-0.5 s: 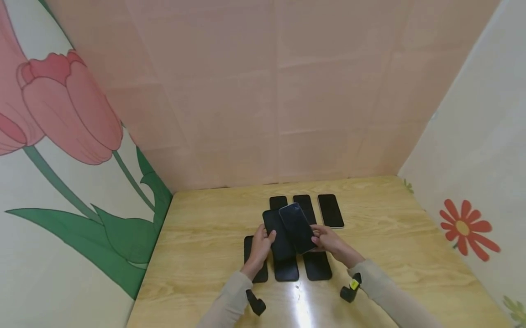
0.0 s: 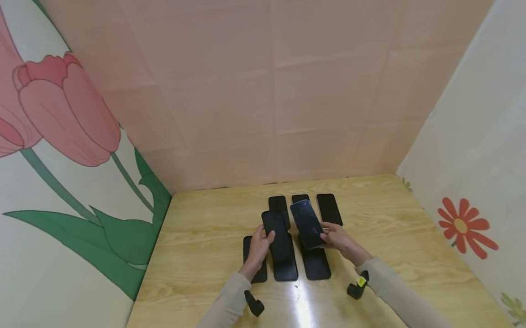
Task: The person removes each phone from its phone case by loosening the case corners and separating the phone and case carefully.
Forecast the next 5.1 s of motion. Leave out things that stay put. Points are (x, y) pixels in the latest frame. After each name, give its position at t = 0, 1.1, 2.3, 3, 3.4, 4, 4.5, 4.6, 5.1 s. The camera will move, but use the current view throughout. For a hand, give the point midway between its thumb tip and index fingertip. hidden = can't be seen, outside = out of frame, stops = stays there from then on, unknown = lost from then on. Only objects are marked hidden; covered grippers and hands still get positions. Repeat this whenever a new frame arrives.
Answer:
black smartphone: (307, 224) (335, 210) (352, 206) (356, 209) stops
right hand: (329, 231) (357, 218) (375, 213) (379, 213) (381, 214) stops

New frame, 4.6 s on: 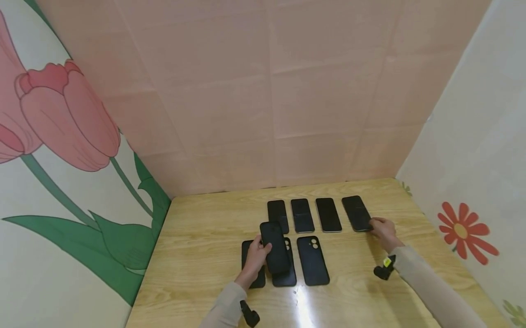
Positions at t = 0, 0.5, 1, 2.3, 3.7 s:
black phone case: (275, 248) (275, 248) (276, 248) (302, 252) (332, 256)
left hand: (280, 240) (279, 240) (280, 240) (303, 239) (334, 246)

